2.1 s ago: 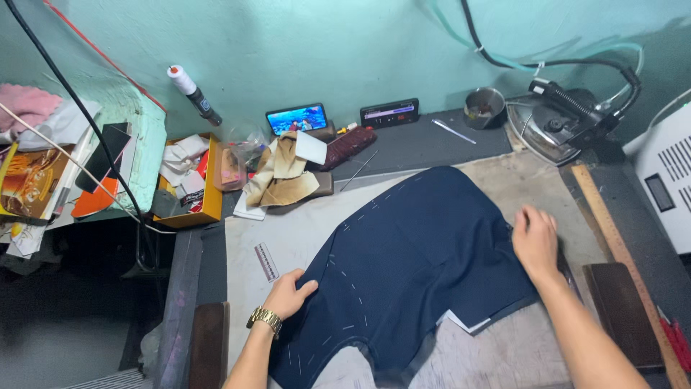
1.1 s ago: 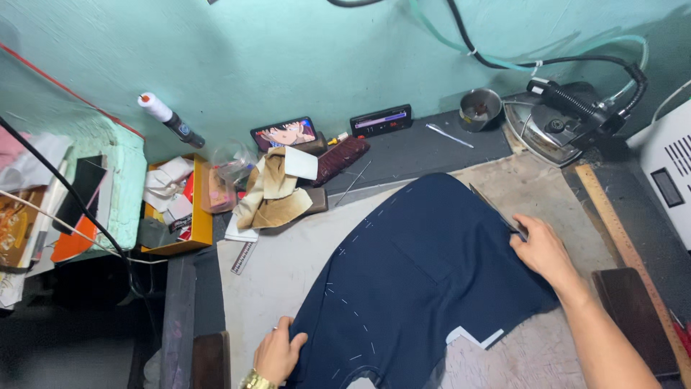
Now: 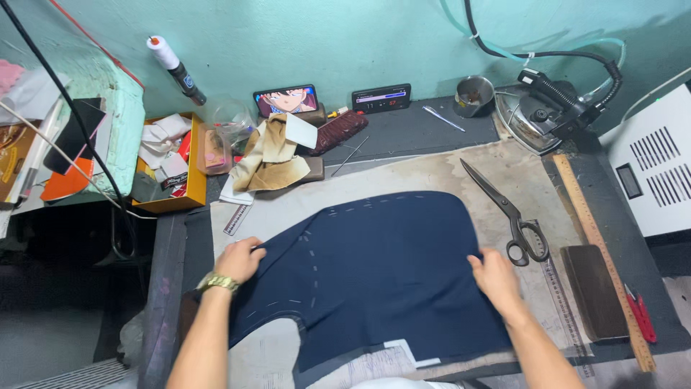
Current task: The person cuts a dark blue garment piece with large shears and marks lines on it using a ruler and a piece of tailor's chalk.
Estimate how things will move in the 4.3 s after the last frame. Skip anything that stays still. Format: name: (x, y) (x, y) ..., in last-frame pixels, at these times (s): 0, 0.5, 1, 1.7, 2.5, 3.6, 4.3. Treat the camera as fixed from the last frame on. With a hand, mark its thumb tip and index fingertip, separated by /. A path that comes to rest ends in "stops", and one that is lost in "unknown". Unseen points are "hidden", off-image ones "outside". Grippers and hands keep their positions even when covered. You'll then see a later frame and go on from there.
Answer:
dark blue garment piece: (373, 279) (391, 288) (388, 284) (377, 272) (377, 272) (388, 248) (381, 267)
large tailor's shears: (511, 213) (501, 195) (513, 184) stops
left hand: (259, 252)/(262, 249) (269, 281)/(262, 280) (251, 261)/(245, 264) (261, 266)/(256, 253) (300, 248)/(299, 233) (404, 252)/(409, 239) (471, 294)/(472, 299)
right hand: (466, 254)/(475, 250) (496, 199)/(502, 193) (463, 223)/(467, 213) (434, 240)/(444, 226) (436, 238)/(443, 224) (513, 254)/(513, 252) (543, 260)/(536, 245)

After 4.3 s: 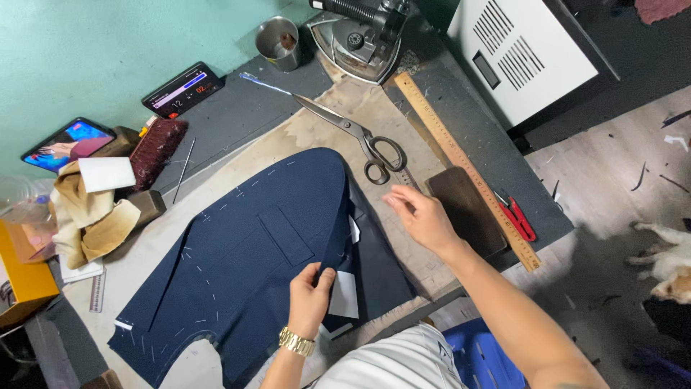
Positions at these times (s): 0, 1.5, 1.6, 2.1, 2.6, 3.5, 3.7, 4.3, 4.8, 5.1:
dark blue garment piece: (259, 270) (268, 257) stops
left hand: (335, 270)/(338, 274) (321, 272)/(324, 259) (269, 269)/(270, 256) (276, 336)/(265, 318) (243, 338)/(235, 323) (269, 355)/(260, 338) (270, 366)/(265, 350) (277, 361)/(263, 344) (269, 374)/(251, 359) (249, 369)/(238, 354)
right hand: (387, 209)/(382, 192) (381, 236)/(376, 224) (346, 222)/(341, 212) (313, 301)/(308, 292) (287, 286)/(282, 273) (301, 339)/(294, 328) (301, 336)/(296, 327) (297, 356)/(293, 349) (300, 366)/(278, 360) (291, 367)/(278, 356)

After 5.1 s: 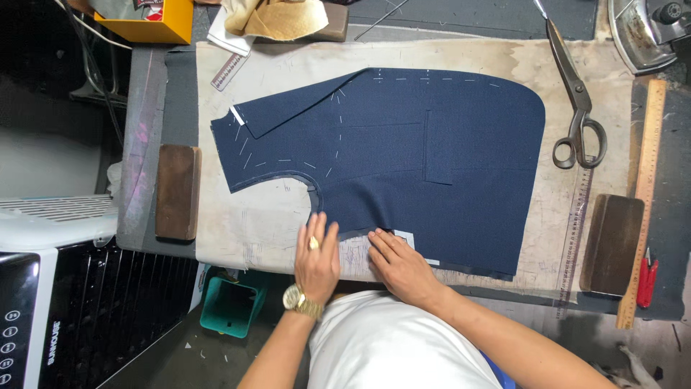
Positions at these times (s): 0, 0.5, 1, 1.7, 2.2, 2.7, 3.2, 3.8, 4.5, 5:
left hand: (338, 240)/(338, 222) (362, 235)/(365, 215) (348, 229)/(354, 214) (357, 246)/(362, 229) (356, 251)/(358, 230) (354, 248)/(357, 229) (345, 231)/(348, 216) (332, 130)/(339, 112) (379, 108)/(393, 93) (393, 117)/(416, 100)
right hand: (372, 265)/(368, 249) (397, 218)/(391, 205) (392, 238)/(381, 226) (388, 263)/(385, 250) (380, 261)/(380, 247) (390, 259)/(391, 247) (387, 238)/(386, 228) (403, 147)/(406, 136) (381, 245)/(382, 240) (376, 257)/(378, 252)

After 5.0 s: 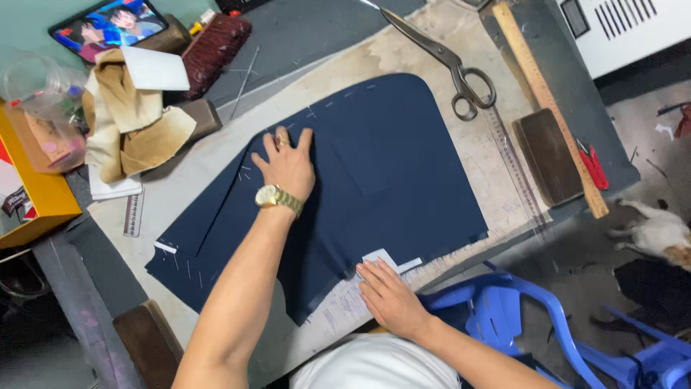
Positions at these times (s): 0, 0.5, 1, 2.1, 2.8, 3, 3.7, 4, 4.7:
left hand: (297, 158)/(308, 130) (337, 127)/(346, 103) (366, 109)/(375, 88) (230, 204)/(223, 180) unknown
right hand: (360, 289)/(359, 282) (405, 284)/(406, 279) (435, 281)/(432, 280) (318, 329)/(313, 323) unknown

